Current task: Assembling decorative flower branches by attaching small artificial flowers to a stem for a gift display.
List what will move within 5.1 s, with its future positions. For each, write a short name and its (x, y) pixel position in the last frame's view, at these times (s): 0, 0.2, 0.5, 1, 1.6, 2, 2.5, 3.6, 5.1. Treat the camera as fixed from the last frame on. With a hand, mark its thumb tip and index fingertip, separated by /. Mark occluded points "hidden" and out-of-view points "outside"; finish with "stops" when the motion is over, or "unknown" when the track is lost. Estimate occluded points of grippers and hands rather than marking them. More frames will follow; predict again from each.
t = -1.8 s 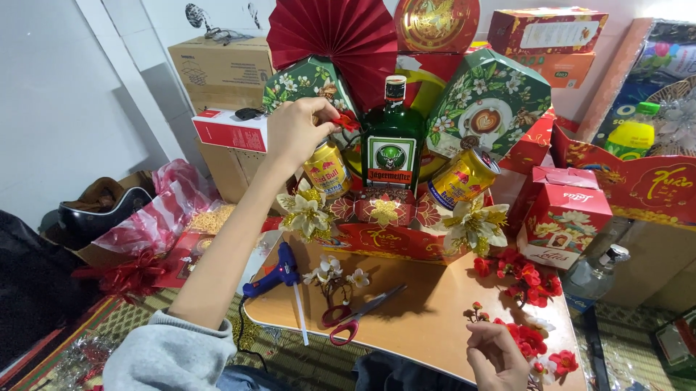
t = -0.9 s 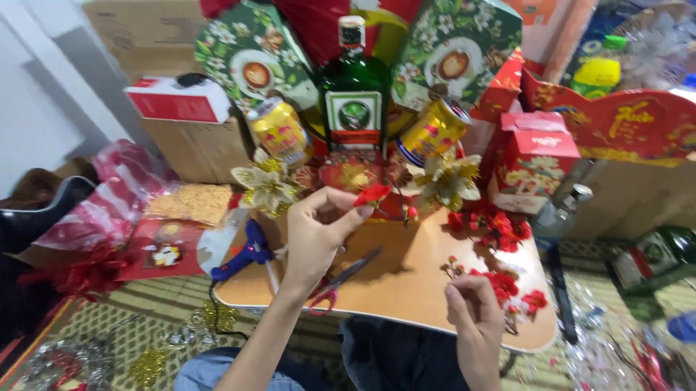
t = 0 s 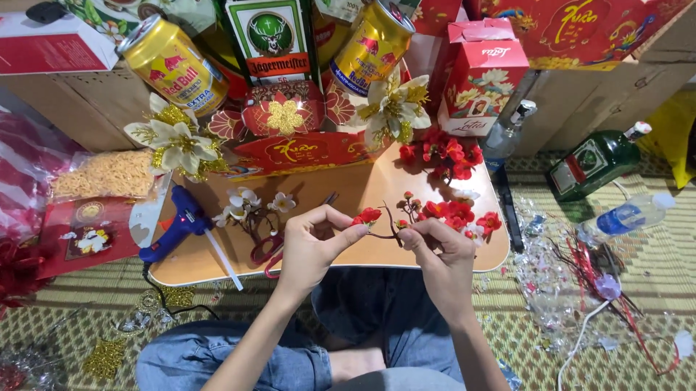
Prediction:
red artificial flower sprig: (376, 222) (375, 226) (372, 229) (369, 220) (364, 224) (371, 220) (372, 221) (376, 235) (376, 238)
small red flower bud: (401, 224) (399, 228) (395, 231) (397, 221) (390, 227) (393, 212) (397, 208) (391, 217) hidden
left hand: (365, 232)/(357, 227) (366, 232)/(357, 229) (363, 234)/(354, 230) (363, 229)/(354, 223) (357, 236)/(348, 230) (360, 228)/(354, 232) (375, 239)/(372, 235) (368, 217)/(362, 202) (366, 249)/(387, 251)
right hand: (400, 230)/(399, 240) (409, 222)/(401, 237) (446, 209)/(436, 211) (406, 229)/(401, 219) (461, 212)/(449, 231) (420, 229)/(417, 232) (399, 235)/(404, 224) (397, 240)/(405, 218) (404, 247)/(401, 248)

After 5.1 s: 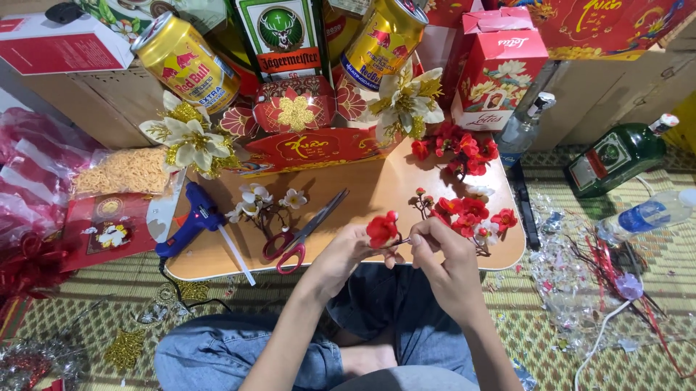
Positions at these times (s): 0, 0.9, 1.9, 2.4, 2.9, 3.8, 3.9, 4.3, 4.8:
red artificial flower sprig: (386, 232) (478, 198) (395, 206) (406, 236) (388, 210) (401, 207) (406, 208) (426, 221) (397, 199)
left hand: (376, 243)/(397, 245) (384, 235)/(385, 221) (409, 232)/(407, 223) (402, 242)/(404, 236) (398, 239)/(399, 235) (399, 238)/(398, 242) (402, 242)/(399, 247) (409, 247)/(419, 246) (390, 220)/(392, 224)
right hand: (415, 241)/(412, 242) (508, 210)/(494, 220) (418, 243)/(414, 235) (418, 255)/(414, 247) (413, 253)/(403, 247) (404, 259)/(399, 257) (406, 262)/(403, 261) (414, 276)/(416, 273) (435, 257)/(424, 267)

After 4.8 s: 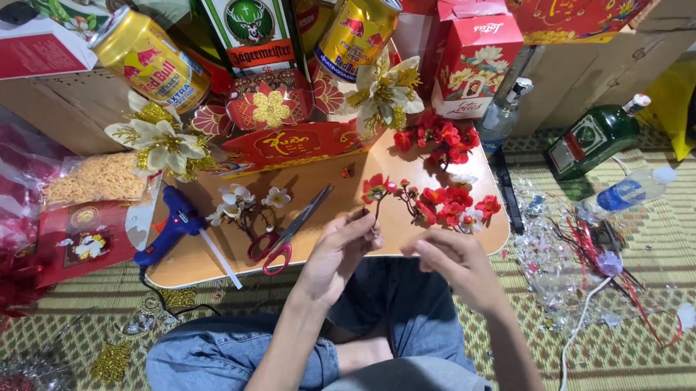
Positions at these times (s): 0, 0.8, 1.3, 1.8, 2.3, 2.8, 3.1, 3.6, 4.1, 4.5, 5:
red artificial flower sprig: (377, 194) (353, 186) (354, 184) (359, 187) (368, 201) (353, 194) (361, 198) (361, 202) (300, 182) (320, 191) (339, 202)
small red flower bud: (347, 172) (347, 172) (347, 172) (347, 172) (347, 172) (347, 172) (347, 172) (347, 172) (347, 172) (352, 178) (359, 188)
left hand: (372, 216)/(374, 221) (357, 215)/(364, 212) (362, 216)/(367, 216) (361, 216)/(366, 212) (367, 230)/(366, 228) (359, 223)/(358, 227) (362, 228)/(364, 232) (363, 228)/(357, 233) (304, 200)/(314, 213) (330, 216)/(315, 223) (328, 223)/(311, 210)
right hand: (418, 250)/(409, 261) (586, 266)/(605, 262) (377, 242)/(378, 226) (372, 228)/(374, 228) (378, 227)/(379, 241) (379, 236)/(366, 239) (369, 242)/(371, 244) (375, 243)/(369, 237) (378, 212)/(385, 226) (352, 185)/(343, 169) (355, 179)/(354, 168)

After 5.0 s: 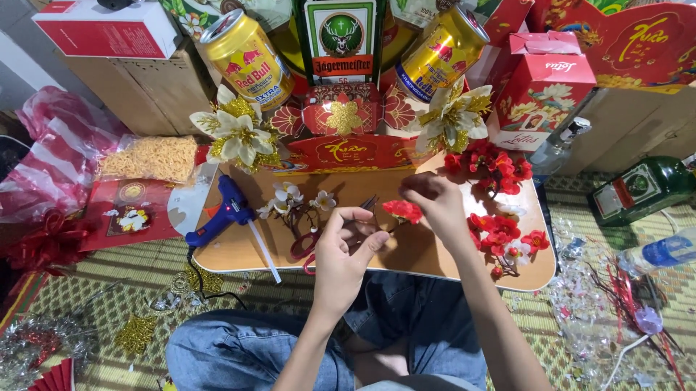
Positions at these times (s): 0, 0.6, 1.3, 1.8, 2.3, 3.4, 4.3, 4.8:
red artificial flower sprig: (398, 214) (395, 217) (385, 218) (415, 228) (419, 234) (398, 223) (346, 199) outside
small red flower bud: (418, 207) (428, 220) (429, 238) hidden hidden (438, 216) (376, 218) (317, 102)
left hand: (385, 233)/(367, 218) (407, 245)/(394, 232) (395, 236)/(398, 242) (408, 247)/(409, 250) (410, 252)/(407, 257) (405, 259)/(386, 209) (332, 203)/(336, 193) (196, 1)/outside
right hand: (404, 193)/(404, 182) (443, 208)/(423, 208) (440, 234)/(428, 226) (430, 243)/(423, 238) (426, 250)/(421, 247) (431, 231)/(430, 220) (429, 236)/(418, 233) (450, 227)/(430, 229)

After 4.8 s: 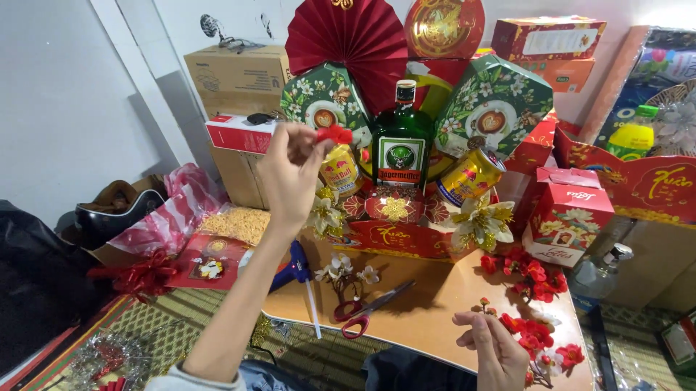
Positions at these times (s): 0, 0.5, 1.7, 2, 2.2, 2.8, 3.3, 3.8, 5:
red artificial flower sprig: (335, 138) (346, 118) (340, 119) (339, 115) (349, 122) (360, 115) (374, 135) (373, 138) (369, 161)
small red flower bud: (384, 205) (360, 138) hidden hidden hidden hidden hidden hidden hidden
left hand: (328, 143)/(317, 134) (337, 118)/(336, 109) (330, 123)/(332, 114) (329, 121)/(330, 108) (335, 126)/(335, 120) (354, 119)/(353, 122) (373, 143)/(370, 127) (368, 151)/(372, 112) (358, 122)/(367, 124)
right hand: (480, 319)/(462, 318) (494, 319)/(470, 323) (502, 320)/(478, 326) stops

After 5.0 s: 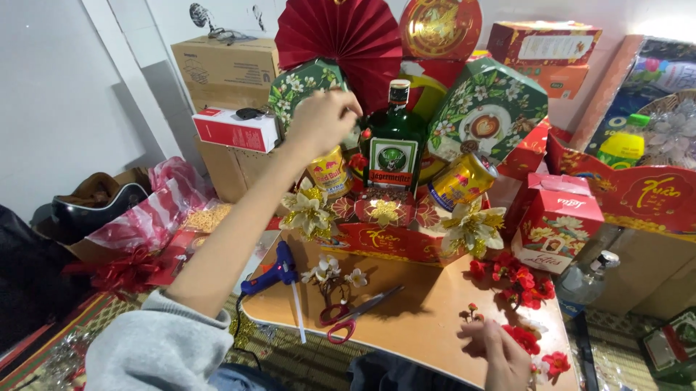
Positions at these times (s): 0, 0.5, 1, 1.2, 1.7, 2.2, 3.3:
red artificial flower sprig: (360, 155) (366, 131) (375, 167) (376, 168) (364, 161) (366, 164) (408, 300)
left hand: (350, 114)/(359, 116) (362, 131)/(360, 133) (372, 164)/(374, 161) (379, 153)/(381, 149) (354, 152)/(354, 149) (359, 167)/(364, 158) (402, 290)/(410, 290)
right hand: (488, 320)/(463, 328) (421, 267)/(401, 278) (378, 178)/(382, 158) (375, 174)/(382, 160) (365, 185)/(373, 177) (363, 192)/(368, 184) (514, 285)/(533, 274)

